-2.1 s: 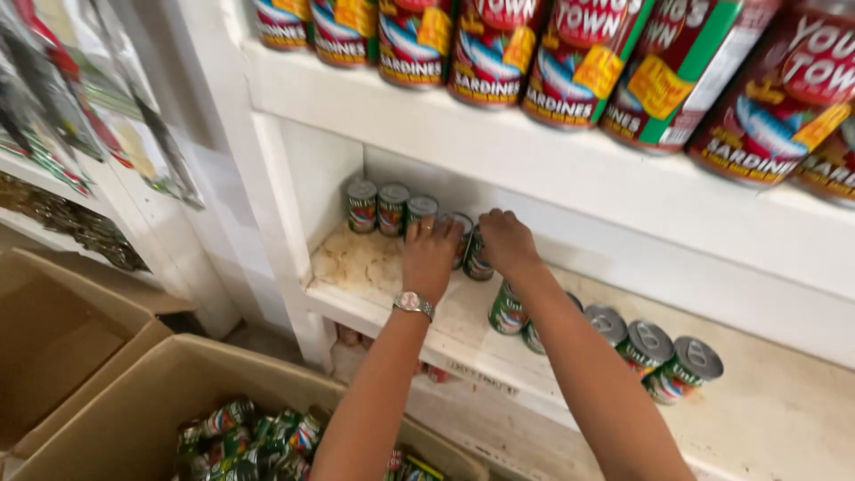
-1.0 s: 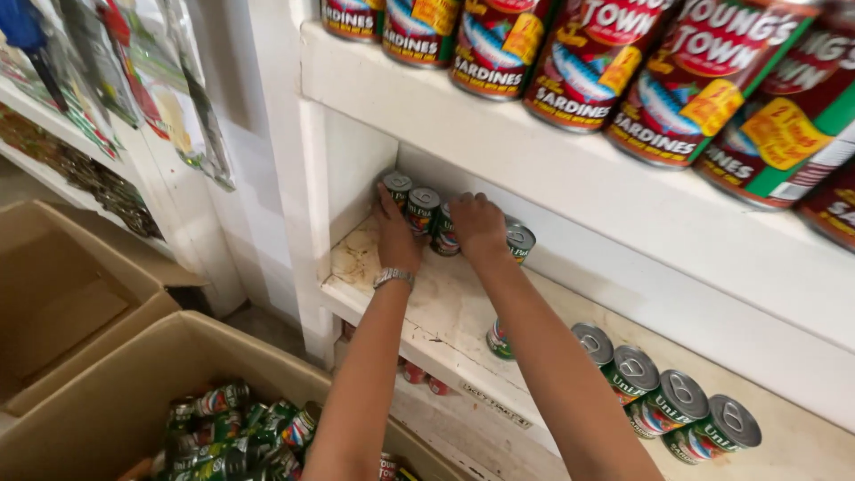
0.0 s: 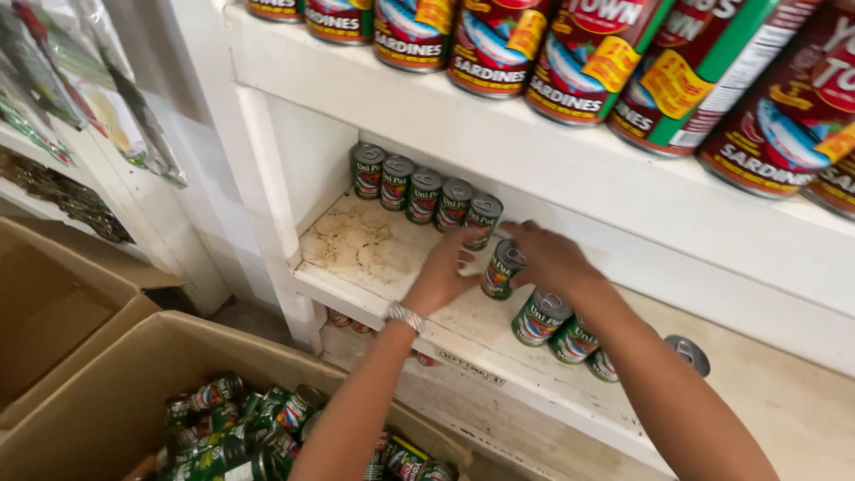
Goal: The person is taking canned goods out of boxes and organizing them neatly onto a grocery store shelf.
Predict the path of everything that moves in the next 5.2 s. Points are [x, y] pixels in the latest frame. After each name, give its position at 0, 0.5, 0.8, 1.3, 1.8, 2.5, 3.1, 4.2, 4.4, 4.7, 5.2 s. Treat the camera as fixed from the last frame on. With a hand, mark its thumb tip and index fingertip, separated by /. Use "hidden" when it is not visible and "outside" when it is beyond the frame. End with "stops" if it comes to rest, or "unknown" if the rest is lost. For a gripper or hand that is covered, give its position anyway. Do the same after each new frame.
green Uni-Pak sardine can: [504, 269] [509, 228] [509, 214] [512, 223] stops
green Uni-Pak sardine can: [541, 317] [536, 264] [534, 236] [542, 240] stops
green Uni-Pak sardine can: [574, 339] [574, 339] [574, 339] [582, 322] [573, 247] stops
green Uni-Pak sardine can: [605, 363] [605, 363] [605, 363] [619, 350] [603, 268] [609, 266] [605, 267] [605, 263] [595, 261] [605, 257] [605, 257]
green Uni-Pak sardine can: [684, 358] [684, 358] [684, 358] [654, 353] [636, 266] [637, 277] stops
left hand: [481, 277]/[481, 237] [505, 242]/[518, 223] [505, 229]/[516, 212] [572, 339]/[595, 312] [585, 250]/[589, 239] [598, 327]/[592, 275] [510, 259]/[483, 225] [582, 361]/[558, 313] [565, 376]/[546, 330] [551, 379]/[531, 335] [284, 479]/[266, 458]
right hand: [517, 287]/[507, 229] [541, 276]/[548, 236] [538, 252]/[551, 208] [595, 360]/[642, 315] [595, 284]/[629, 249] [636, 279]/[672, 266] [522, 272]/[513, 253] [603, 266]/[620, 252] [610, 263]/[608, 261] [593, 278]/[607, 252] [378, 450]/[367, 436]

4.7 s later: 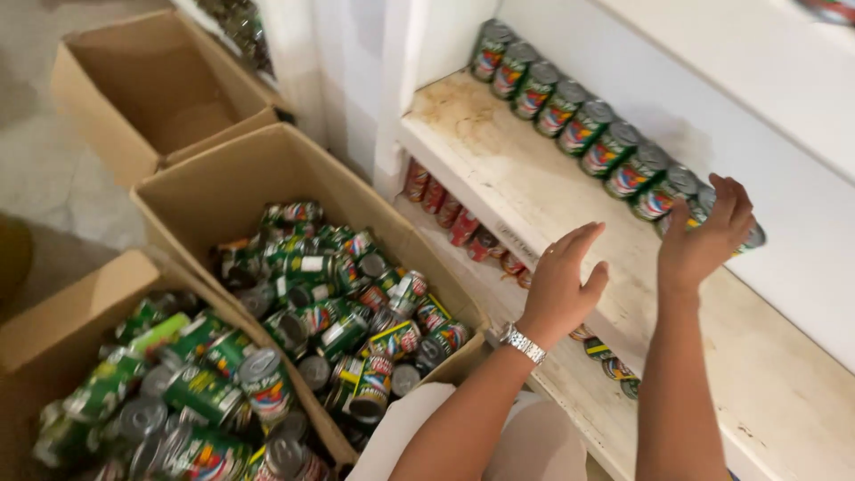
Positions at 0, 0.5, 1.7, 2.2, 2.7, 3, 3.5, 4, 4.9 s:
green Uni-Pak sardine can: hidden hidden [364, 311] [383, 289] [551, 217] [551, 210] [570, 213] [535, 189] [490, 59]
green Uni-Pak sardine can: hidden hidden [398, 272] [463, 236] [597, 227] [596, 228] [597, 227] [566, 214] [505, 84]
left hand: [602, 267]/[599, 224] [345, 277]/[336, 256] [371, 329]/[363, 287] [391, 317]/[368, 281] [547, 241]/[529, 199] [549, 229]/[539, 189] [561, 241]/[584, 198] [542, 212]/[526, 168] [477, 78]/[489, 56]
right hand: [675, 210]/[703, 183] [415, 302]/[409, 290] [394, 264]/[413, 242] [456, 238]/[476, 213] [573, 232]/[626, 218] [574, 231]/[623, 217] [574, 239]/[624, 216] [547, 232]/[581, 210] [495, 101]/[523, 67]

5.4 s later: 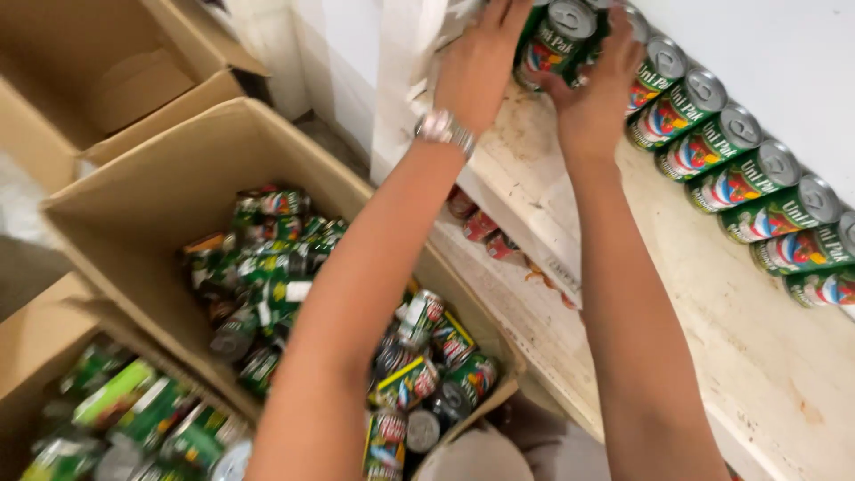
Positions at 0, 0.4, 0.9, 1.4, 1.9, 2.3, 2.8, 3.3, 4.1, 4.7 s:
green Uni-Pak sardine can: [525, 24] [529, 69] stops
green Uni-Pak sardine can: [553, 43] [560, 83] stops
green Uni-Pak sardine can: hidden hidden [303, 294] [314, 295] [455, 324] [455, 303] [480, 299] [542, 292] [678, 291] [667, 278]
green Uni-Pak sardine can: hidden hidden hidden hidden [325, 371] [305, 318] [309, 294] [453, 315] [622, 277] [626, 278]
left hand: [494, 44]/outside [387, 293]/[393, 267] [454, 323]/[413, 292] [342, 300]/[271, 276] [471, 363]/[440, 298] [346, 308]/[309, 285] [332, 303]/[284, 291] [433, 311]/[444, 274] [620, 293]/[590, 227] [612, 296]/[599, 237]
right hand: [536, 75]/[615, 3] [468, 320]/[468, 291] [469, 333]/[470, 314] [461, 340]/[461, 319] [462, 293]/[446, 296] [472, 287]/[446, 289] [506, 282]/[467, 279] [517, 309]/[556, 263] [630, 299]/[763, 283] [637, 297]/[706, 269]

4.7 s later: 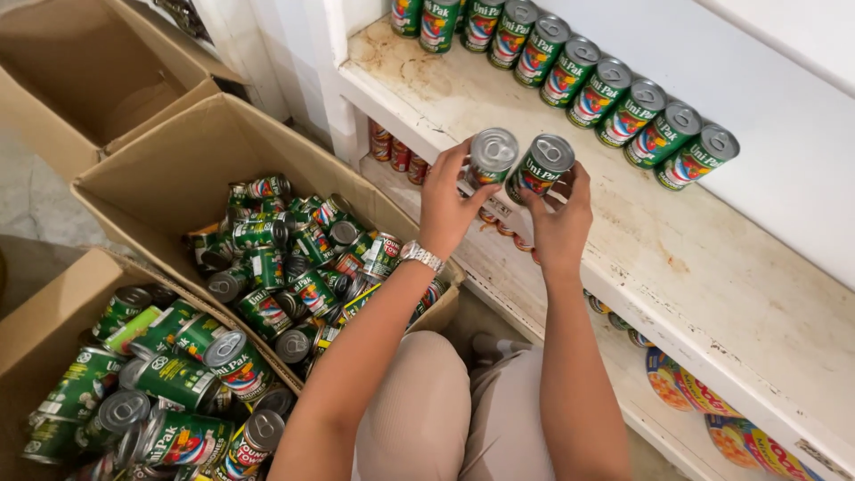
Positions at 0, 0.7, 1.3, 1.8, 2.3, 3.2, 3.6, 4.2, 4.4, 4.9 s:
green Uni-Pak sardine can: [540, 170] [504, 116] [483, 51] [485, 62] stops
green Uni-Pak sardine can: [490, 160] [480, 97] [483, 38] [459, 46] stops
green Uni-Pak sardine can: hidden hidden hidden hidden hidden [275, 271] [388, 238] [397, 235] [400, 231] [423, 234]
left hand: [496, 186]/[473, 138] [480, 123]/[485, 86] [473, 53]/[479, 16] [428, 106]/[401, 44] [321, 266]/[314, 243] [311, 279]/[310, 266] [377, 222]/[370, 213] [322, 238]/[300, 224] [322, 244]/[293, 219] [319, 237]/[287, 230]
right hand: [523, 191]/[569, 159] [506, 148]/[550, 110] [498, 85]/[538, 44] [505, 106]/[550, 66] [405, 235]/[405, 204] [369, 278]/[362, 256] [374, 258]/[398, 212] [383, 238]/[391, 215] [394, 221]/[391, 213] [421, 215]/[405, 217]

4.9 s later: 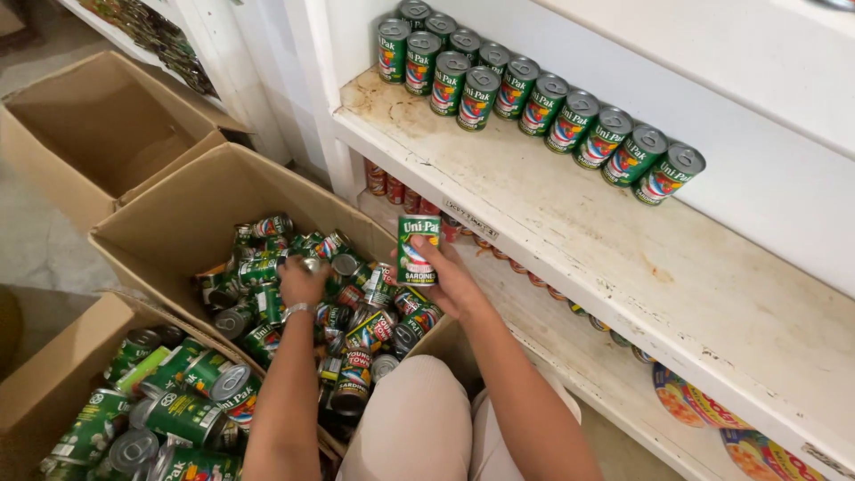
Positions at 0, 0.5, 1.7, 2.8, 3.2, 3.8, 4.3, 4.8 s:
green Uni-Pak sardine can: [418, 250] [502, 194] [532, 157] [534, 122] stops
green Uni-Pak sardine can: [310, 269] [376, 188] [499, 145] [503, 111] stops
green Uni-Pak sardine can: hidden hidden hidden hidden hidden hidden [355, 261] [401, 244]
left hand: [328, 267]/[299, 261] [372, 184]/[392, 181] [494, 160]/[500, 133] [401, 221]/[392, 180] [320, 303]/[318, 284] [344, 313]/[313, 290] [341, 263]/[360, 247] [365, 271]/[355, 258]
right hand: [418, 236]/[405, 240] [480, 202]/[509, 178] [526, 178]/[563, 148] [517, 169]/[553, 133] [412, 267]/[404, 242] [412, 260]/[405, 238] [384, 296]/[385, 238] [380, 264]/[404, 235]

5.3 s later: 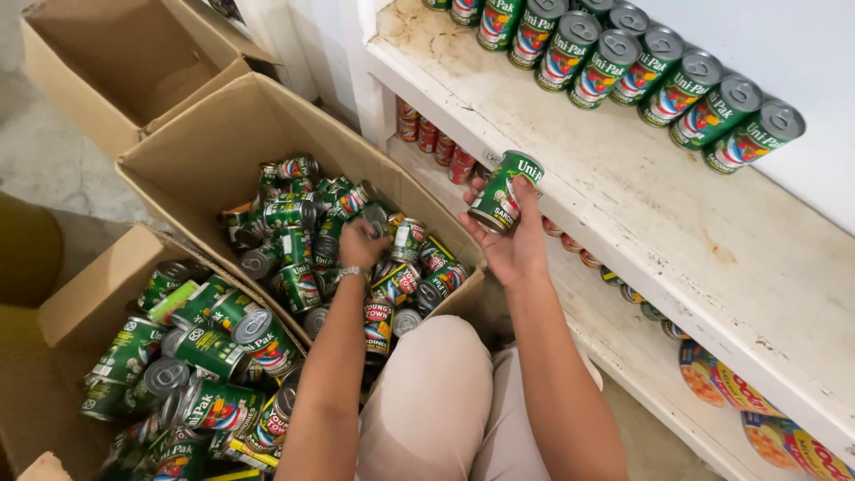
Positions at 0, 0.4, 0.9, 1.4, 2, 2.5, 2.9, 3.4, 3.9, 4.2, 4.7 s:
green Uni-Pak sardine can: [506, 191] [508, 185] [571, 171] [641, 177] [667, 135] [664, 123] [662, 117] [659, 100] stops
green Uni-Pak sardine can: [370, 224] [378, 193] [468, 179] [587, 151] [634, 117] [629, 106] [625, 96] [619, 84] stops
left hand: [390, 241]/[368, 235] [355, 204]/[358, 173] [484, 162]/[463, 138] [603, 167]/[605, 121] [624, 115]/[642, 98] unknown
right hand: [521, 179]/[495, 173] [511, 182]/[502, 171] [553, 180]/[591, 155] [612, 187]/[673, 168] [658, 156]/[690, 115] [670, 127]/[713, 99] [662, 137]/[712, 94] [664, 158]/[680, 132] [433, 248]/[430, 230] [426, 261]/[425, 236] [441, 271]/[436, 242]

